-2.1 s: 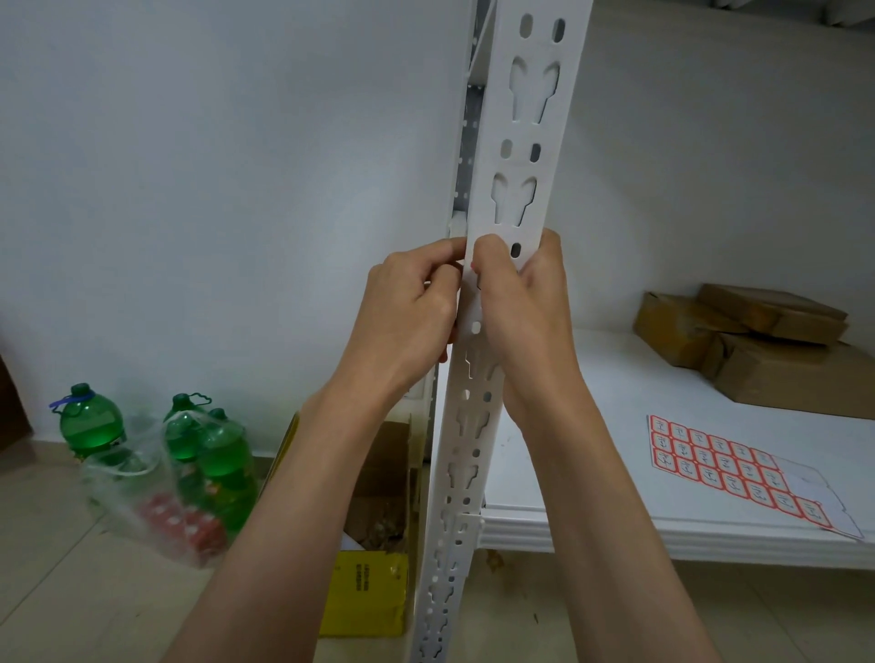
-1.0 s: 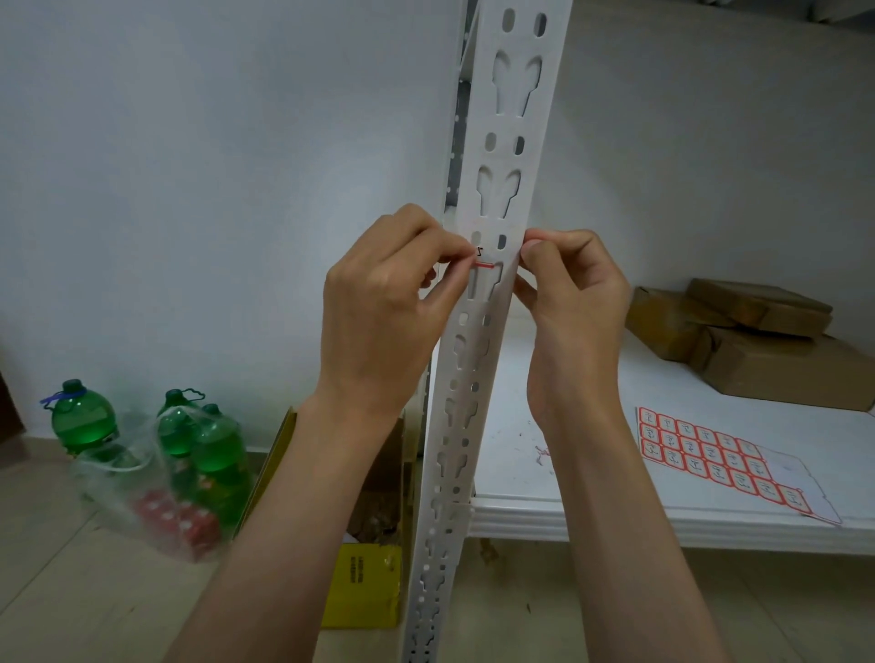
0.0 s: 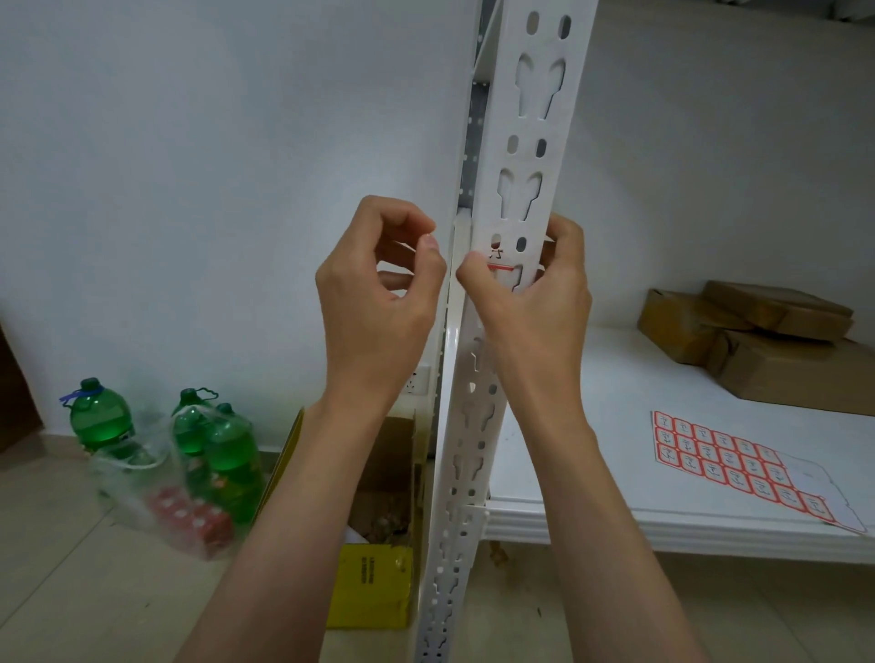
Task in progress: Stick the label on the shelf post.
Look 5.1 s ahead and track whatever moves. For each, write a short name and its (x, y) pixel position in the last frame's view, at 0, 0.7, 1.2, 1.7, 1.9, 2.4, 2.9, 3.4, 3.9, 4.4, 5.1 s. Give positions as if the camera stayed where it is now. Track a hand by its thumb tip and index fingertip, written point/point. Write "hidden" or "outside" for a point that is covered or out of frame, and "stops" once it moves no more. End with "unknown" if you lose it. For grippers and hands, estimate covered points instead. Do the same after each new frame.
left hand: (428, 231)/(425, 221) (455, 245)/(448, 231) (484, 259)/(472, 240) (485, 256)/(473, 254) (475, 253)/(469, 254) (406, 253)/(406, 251) (451, 242)/(451, 232) (469, 249)/(463, 237) (432, 218)/(439, 229) stops
right hand: (462, 246)/(520, 208) (470, 239)/(513, 213) (523, 243)/(507, 239) (512, 245)/(508, 223) (510, 246)/(511, 219) (472, 250)/(522, 215) (472, 252)/(522, 218) (466, 249)/(523, 219) (473, 254)/(522, 217) (468, 258)/(510, 222) (488, 246)/(522, 214)

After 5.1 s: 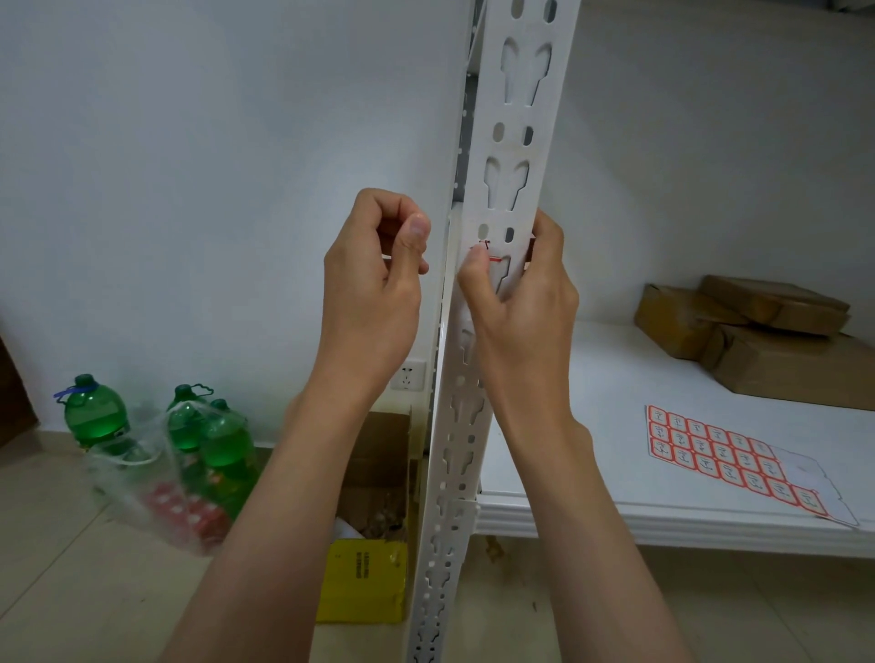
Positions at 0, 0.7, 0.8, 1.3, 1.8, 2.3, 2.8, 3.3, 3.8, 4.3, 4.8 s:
left hand: (418, 210)/(423, 220) (432, 213)/(434, 220) (432, 213)/(434, 220) (439, 218)/(442, 222) (444, 216)/(446, 222) (450, 217)/(449, 220) (447, 210)/(446, 208) (482, 243)/(472, 230) (479, 239)/(475, 241) (473, 240)/(471, 247) (479, 231)/(477, 236)
right hand: (476, 237)/(512, 204) (500, 235)/(504, 215) (495, 231)/(500, 219) (475, 227)/(497, 221) (491, 228)/(499, 225) (494, 221)/(499, 219) (503, 213)/(507, 211) (526, 240)/(485, 239) (499, 232)/(465, 252) (497, 250)/(470, 268) (496, 252)/(467, 258)

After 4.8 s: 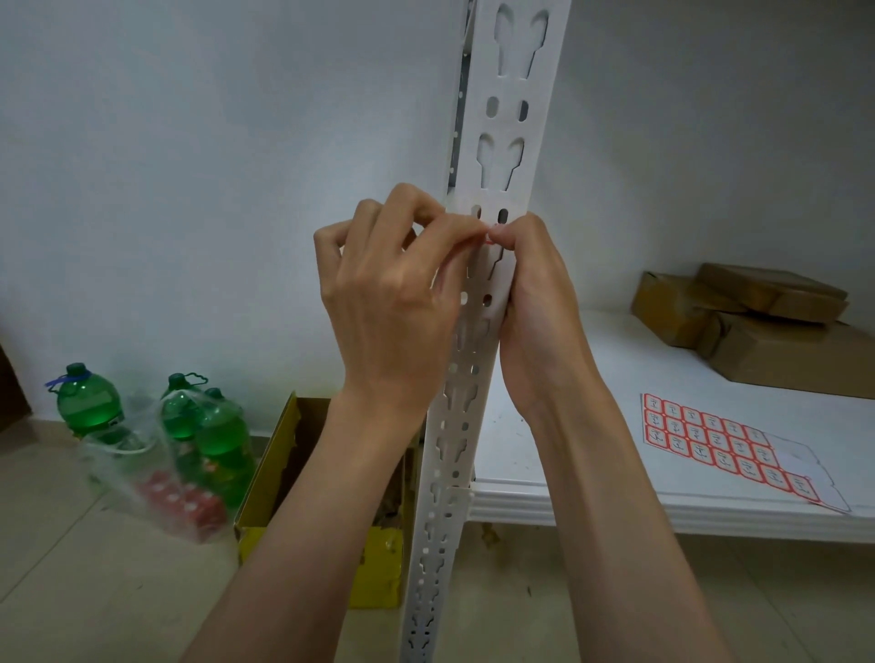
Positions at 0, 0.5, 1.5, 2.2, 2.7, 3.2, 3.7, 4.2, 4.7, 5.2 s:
left hand: (471, 212)/(469, 218) (462, 221)/(467, 224) (454, 226)/(467, 223) (432, 211)/(429, 210) (430, 214)/(427, 213) (425, 212)/(422, 211) (448, 216)/(442, 217) (476, 231)/(463, 217) (463, 216)/(461, 221) (409, 210)/(408, 210)
right hand: (489, 234)/(460, 242) (490, 230)/(457, 246) (488, 226)/(457, 245) (483, 218)/(473, 216) (484, 212)/(477, 216) (479, 204)/(476, 212) (476, 215)/(472, 221) (527, 221)/(511, 217) (526, 229)/(523, 235) (484, 232)/(497, 224)

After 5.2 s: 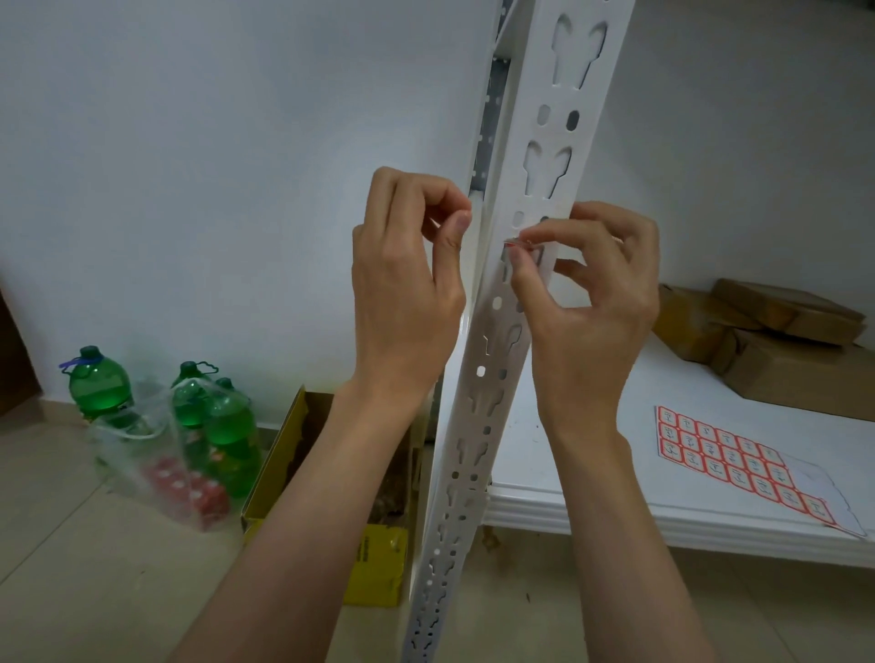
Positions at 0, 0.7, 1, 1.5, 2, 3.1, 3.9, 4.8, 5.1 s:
left hand: (450, 212)/(449, 212) (476, 225)/(471, 226) (482, 223)/(474, 222) (484, 235)/(480, 233) (517, 238)/(503, 229) (577, 239)/(560, 245) (597, 421)/(602, 422) (578, 386)/(592, 380) (587, 385)/(598, 378)
right hand: (523, 238)/(537, 231) (521, 250)/(533, 246) (522, 245)/(536, 239) (519, 251)/(526, 249) (599, 222)/(586, 217) (595, 264)/(601, 280) (602, 410)/(611, 414) (599, 394)/(595, 391) (608, 390)/(605, 389)

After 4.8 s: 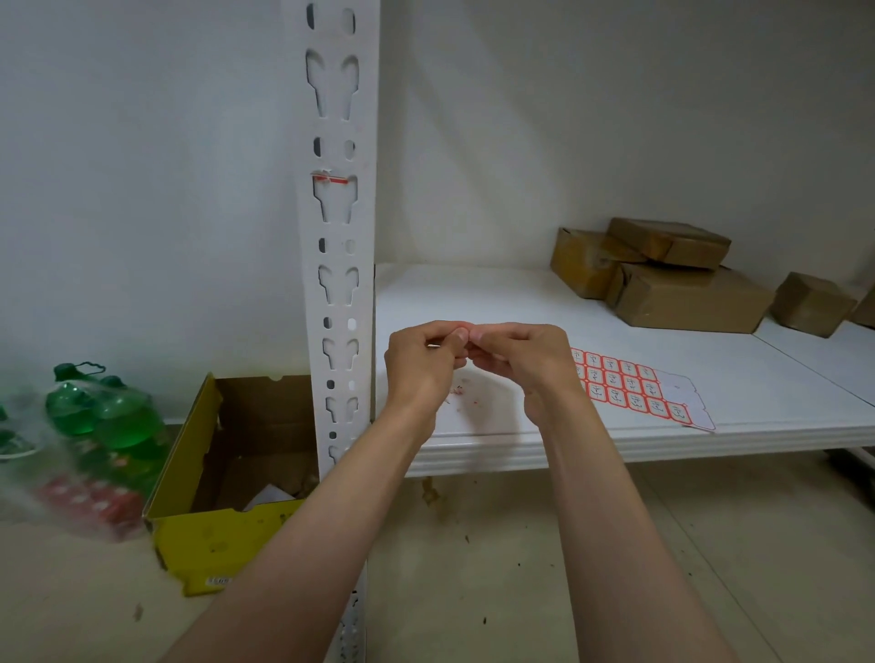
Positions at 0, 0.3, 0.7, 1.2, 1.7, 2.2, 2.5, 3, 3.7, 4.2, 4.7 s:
small red-bordered white label: (330, 179) (330, 179) (330, 179) (330, 179) (330, 179) (332, 178) (336, 181) (349, 183) (351, 184) (347, 183) (342, 182)
left hand: (457, 331)/(470, 323) (463, 328)/(473, 320) (448, 340)/(455, 373) (415, 171)/(438, 192) (254, 188)/(268, 182) (291, 149)/(284, 201) (304, 156)/(276, 122) (324, 177)/(314, 167) (316, 172)/(310, 172) (365, 173)/(353, 157) (243, 120)/(256, 133)
right hand: (476, 336)/(473, 333) (485, 331)/(480, 330) (483, 343)/(470, 352) (459, 350)/(462, 358) (460, 352)/(451, 356) (463, 355)/(462, 349) (440, 270)/(429, 257) (374, 177)/(374, 169) (363, 203)/(376, 195) (379, 205)/(374, 193) (332, 170)/(360, 149)

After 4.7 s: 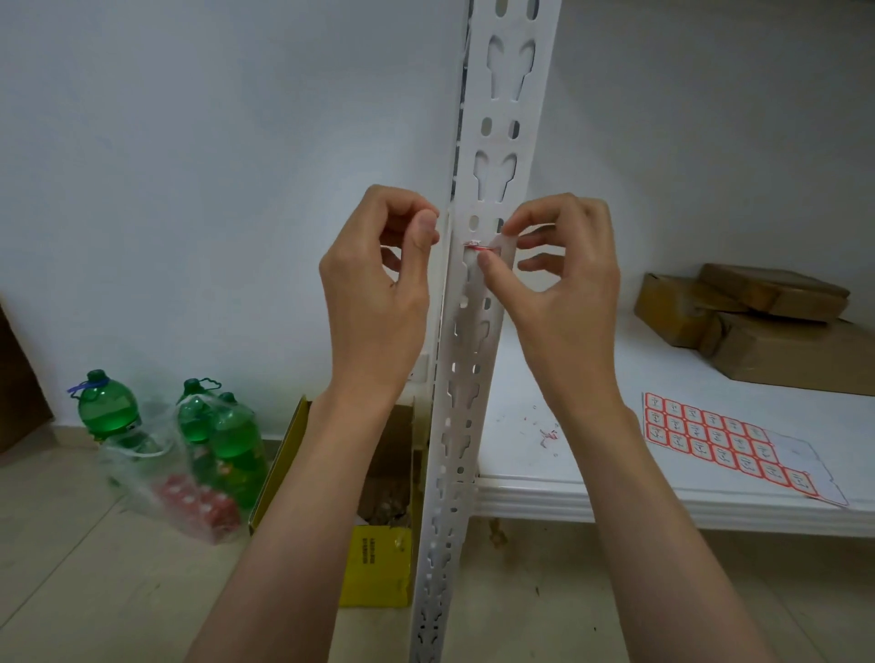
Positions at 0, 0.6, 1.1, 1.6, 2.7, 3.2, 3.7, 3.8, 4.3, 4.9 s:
left hand: (424, 207)/(429, 215) (421, 212)/(441, 218) (422, 214)/(443, 221) (422, 216)/(443, 224) (470, 245)/(445, 213) (470, 250)/(468, 231) (467, 250)/(463, 233) (467, 250)/(467, 233) (470, 246)/(464, 237) (473, 244)/(464, 239)
right hand: (482, 241)/(510, 226) (464, 228)/(492, 223) (472, 233)/(495, 228) (483, 239)/(490, 238) (495, 244)/(484, 228) (496, 246)/(474, 240) (519, 220)/(478, 234) (517, 217)/(473, 231) stops

